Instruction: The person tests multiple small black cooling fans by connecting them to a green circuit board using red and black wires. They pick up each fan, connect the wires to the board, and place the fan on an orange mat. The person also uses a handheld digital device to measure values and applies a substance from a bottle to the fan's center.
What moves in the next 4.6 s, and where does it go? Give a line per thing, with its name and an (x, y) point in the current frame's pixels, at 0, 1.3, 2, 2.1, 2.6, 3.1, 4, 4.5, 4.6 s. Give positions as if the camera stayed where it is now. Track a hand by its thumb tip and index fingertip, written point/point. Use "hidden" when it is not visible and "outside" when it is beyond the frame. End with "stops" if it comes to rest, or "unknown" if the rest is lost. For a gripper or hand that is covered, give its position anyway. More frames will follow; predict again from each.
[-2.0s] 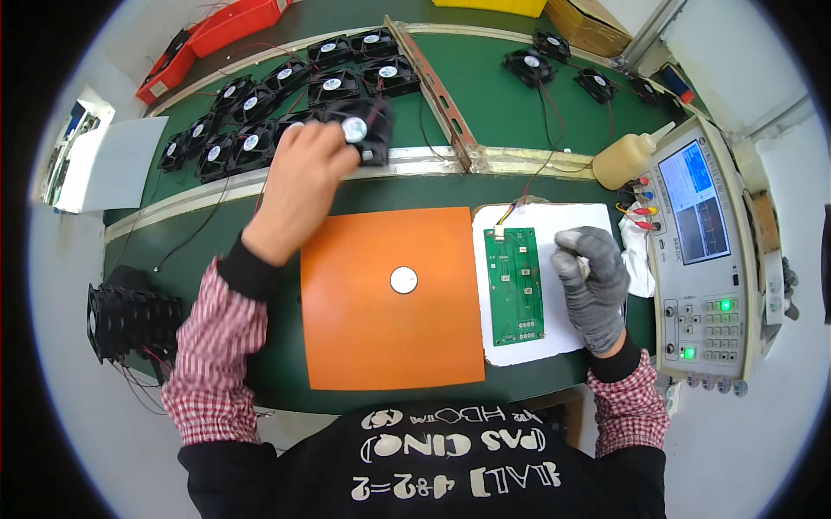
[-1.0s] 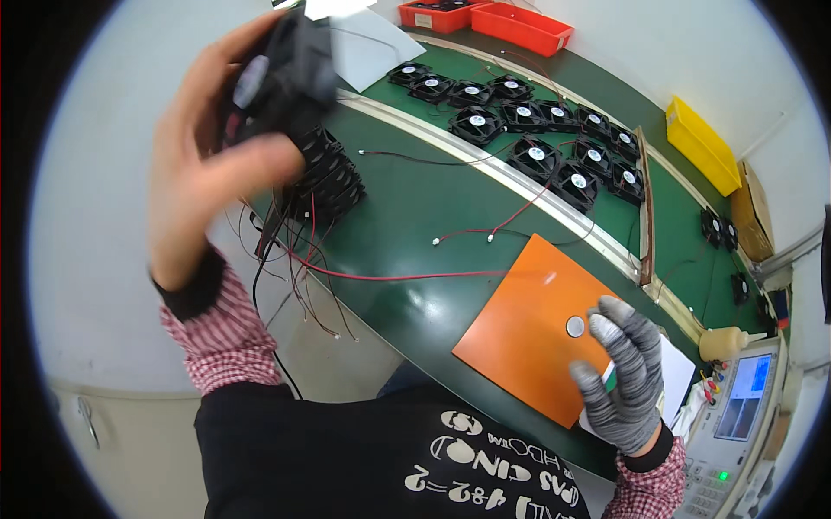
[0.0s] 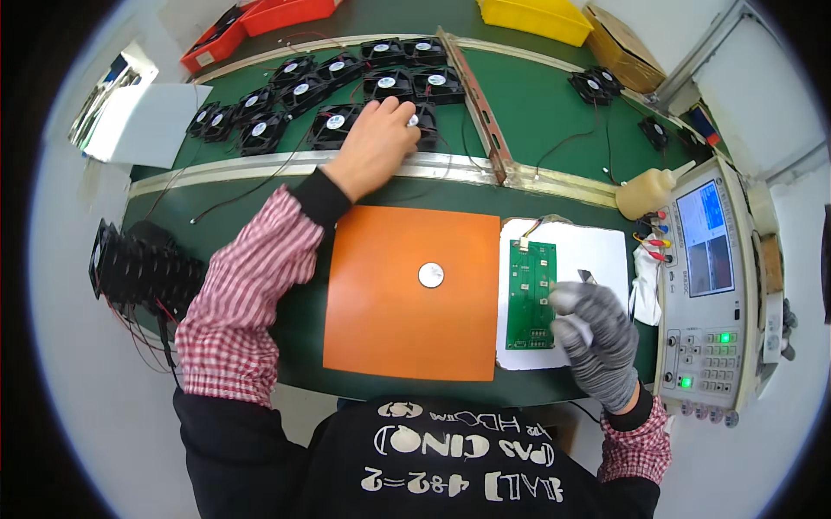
black cooling fan: (415, 126) (456, 289) (386, 388) (342, 383) (595, 89) stops
black cooling fan: (335, 126) (335, 126) (335, 126) (335, 126) (393, 106) (399, 205) (446, 285) (448, 296) (413, 377)
left hand: (418, 152)/(413, 147) (445, 333)/(470, 238) (427, 345)/(434, 313) (430, 377)/(431, 303) (424, 134)/(412, 122) (375, 256)/(379, 252) (432, 333)/(463, 244) (426, 330)/(445, 282) (424, 361)/(421, 322)
right hand: (552, 331)/(559, 293) (551, 290)/(551, 276) (540, 295)/(544, 281) (542, 295)/(546, 281) (575, 276)/(589, 261) (571, 288)/(569, 273) (537, 295)/(547, 283) (537, 297)/(554, 292) (536, 297)/(553, 292)

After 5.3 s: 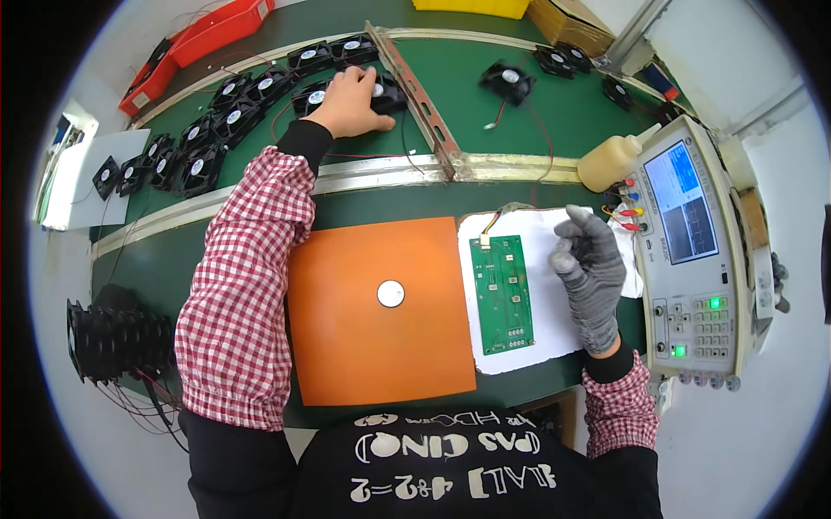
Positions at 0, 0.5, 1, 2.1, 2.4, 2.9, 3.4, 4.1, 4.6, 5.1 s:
black cooling fan: (383, 92) (258, 164) (400, 305) (522, 286) (576, 111) stops
black cooling fan: (314, 100) (314, 100) (314, 100) (314, 100) (349, 115) (335, 298) (405, 308) (377, 468) (399, 290) (566, 81)
black cooling fan: (353, 49) (353, 49) (353, 49) (353, 49) (353, 49) (353, 49) (353, 49) (353, 49) (353, 49) (375, 65)
left hand: (385, 116)/(373, 63) (260, 166)/(181, 102) (395, 298)/(390, 249) (477, 288)/(478, 187) (373, 140)/(350, 90) (306, 292)/(352, 272) (367, 292)/(379, 237) (396, 456)/(412, 395) (435, 339)/(407, 174) (369, 84)/(371, 65)
right hand: (549, 254)/(567, 220) (488, 416)/(463, 388) (522, 275)/(523, 261) (523, 283)/(519, 272) (539, 260)/(548, 241) (523, 300)/(510, 283) (523, 279)/(521, 267) (519, 282)/(513, 272) (521, 281)/(518, 275) (520, 282)/(526, 258)

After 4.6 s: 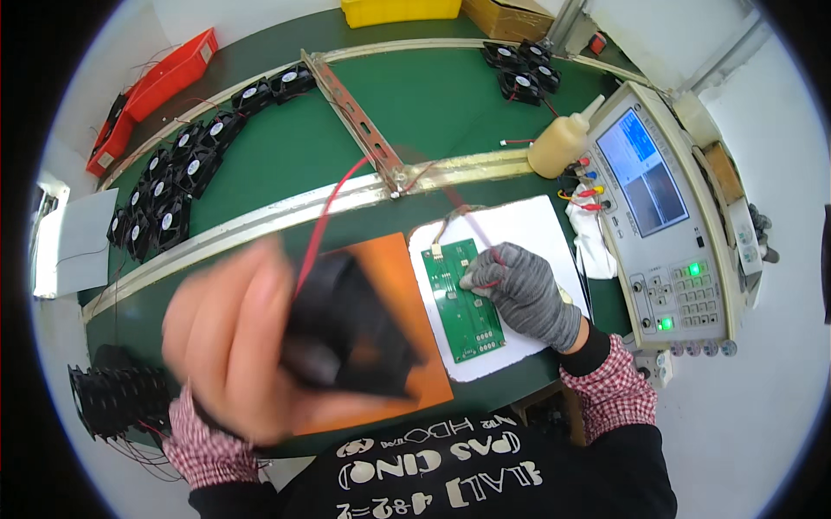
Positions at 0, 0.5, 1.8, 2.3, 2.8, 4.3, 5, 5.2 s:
black cooling fan: (344, 331) (484, 68) (484, 68) (484, 68) (484, 68) hidden hidden hidden
black cooling fan: (292, 82) (298, 98) (371, 320) (265, 396) (463, 126) (463, 126) hidden hidden
black cooling fan: (252, 96) (252, 96) (252, 96) (252, 96) hidden (370, 353) (437, 109) (499, 75)
black cooling fan: (221, 128) (221, 128) (221, 128) (221, 128) (221, 128) (221, 128) (221, 128) (313, 144)
left hand: (383, 376)/(285, 242) (296, 117)/(293, 98) (358, 332)/(340, 295) (381, 441)/(324, 325) (338, 188)/(344, 92) (370, 380)/(361, 319) (380, 172)/(336, 70) (337, 166)/(313, 109)
right hand: (479, 286)/(473, 282) (476, 289)/(477, 264) (476, 288)/(466, 279) (475, 293)/(469, 283) (484, 281)/(484, 264) (472, 292)/(468, 283) (488, 278)/(488, 271) (498, 272)/(503, 251)

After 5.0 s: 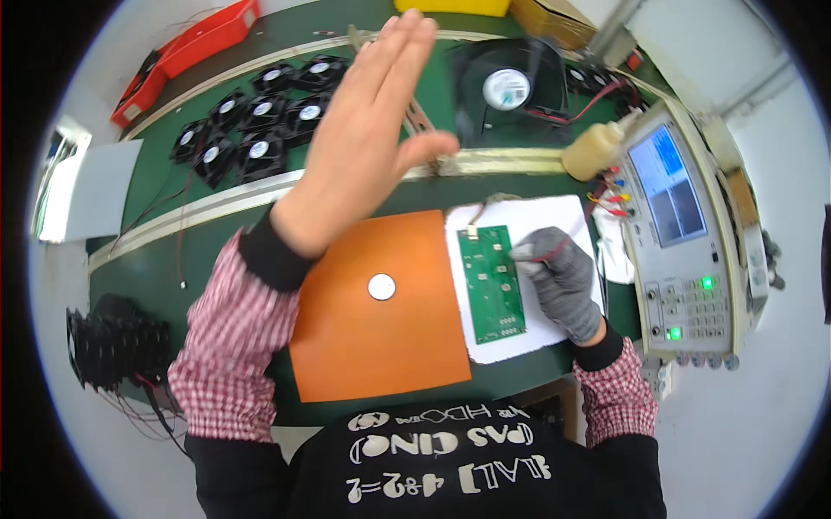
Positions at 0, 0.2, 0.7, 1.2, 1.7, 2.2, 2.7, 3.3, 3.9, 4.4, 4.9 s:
black cooling fan: (506, 91) (563, 72) (563, 72) (563, 72) (563, 72) (563, 72) (563, 72) (563, 72) (563, 72) hidden hidden
black cooling fan: (309, 117) (364, 113) (243, 175) (408, 296) (296, 360) (516, 69) stops
black cooling fan: (264, 112) (264, 112) (264, 112) (264, 112) (264, 112) (385, 119) (456, 432) (397, 300) (307, 361) (578, 95) (578, 95)
black cooling fan: (261, 153) (261, 153) (261, 153) (261, 153) (261, 153) (261, 153) (261, 153) (261, 153) (261, 153) (354, 283) (496, 432)
left hand: (438, 141)/(417, 41) (383, 137)/(368, 81) (287, 216)/(256, 137) (402, 343)/(412, 251) (394, 407)/(360, 285) (390, 137)/(387, 108) (386, 433)/(382, 424) (355, 314)/(360, 280) (310, 369)/(370, 320) (424, 156)/(407, 77) (424, 440)/(474, 446)
right hand: (518, 261)/(519, 254) (528, 256)/(536, 237) (530, 258)/(518, 245) (506, 272)/(496, 261) (506, 276)/(492, 265) (520, 252)/(520, 237) (486, 342)/(462, 321) (499, 272)/(505, 261) (497, 278)/(508, 267) (511, 260)/(520, 248) (480, 350)/(457, 326)

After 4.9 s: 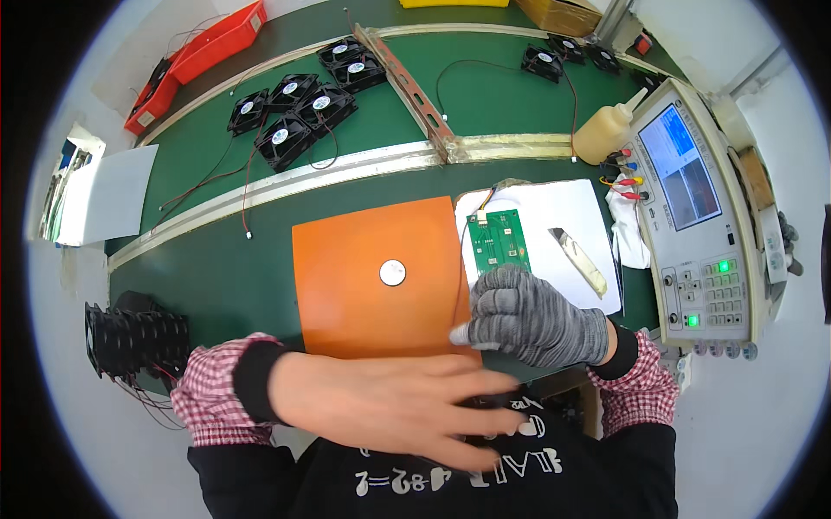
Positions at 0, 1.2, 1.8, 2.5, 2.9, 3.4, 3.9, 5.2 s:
black cooling fan: (500, 415) (391, 261) (393, 276) (477, 92) (554, 52) stops
white remote control: hidden hidden hidden hidden hidden (716, 337) (535, 195) (277, 227)
left hand: (432, 423)/(481, 431) (389, 301)/(379, 217) (404, 306)/(404, 230) (441, 153)/(454, 81) (411, 209)/(425, 177) (423, 240)/(437, 215) (484, 304)/(480, 154) (271, 227)/(230, 166)
right hand: (492, 334)/(468, 310) (515, 248)/(510, 236) (517, 258)/(505, 249) (551, 275)/(556, 259) (702, 328)/(715, 327) (709, 359)/(717, 359) (582, 308)/(574, 277) (362, 293)/(365, 267)

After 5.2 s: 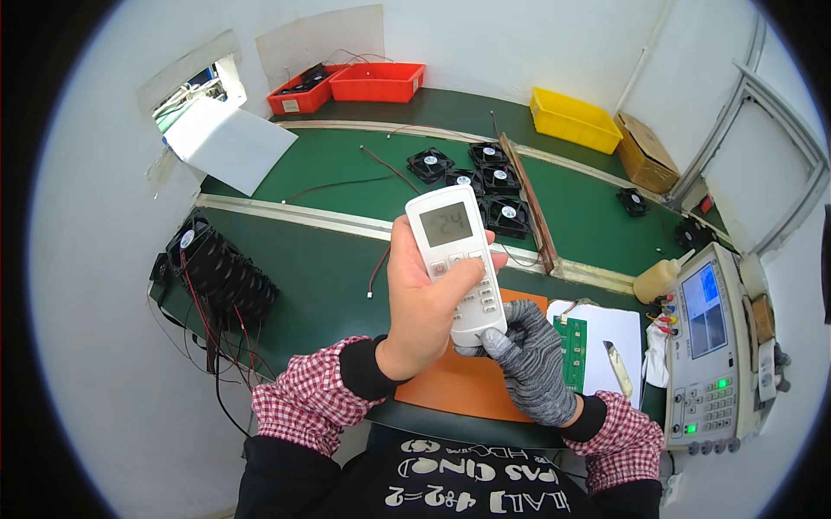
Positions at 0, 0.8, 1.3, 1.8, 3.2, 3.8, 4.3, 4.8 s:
black cooling fan: (506, 215) (506, 215) (506, 215) (506, 215) (447, 253) (467, 352) (469, 354) (415, 430)
white remote control: (457, 265) (461, 265) (503, 280) (720, 510) hidden hidden hidden hidden
left hand: (474, 263)/(452, 209) (479, 265)/(458, 211) (505, 285)/(489, 222) (469, 243)/(474, 220) (504, 290)/(497, 297) (483, 384)/(522, 324) (490, 377)/(522, 314) (528, 387)/(529, 367)
right hand: (486, 334)/(490, 319) (488, 334)/(491, 320) (533, 358)/(538, 340) outside (578, 359)/(587, 319) (577, 350)/(577, 342) (576, 359)/(566, 348) (573, 355)/(572, 347)

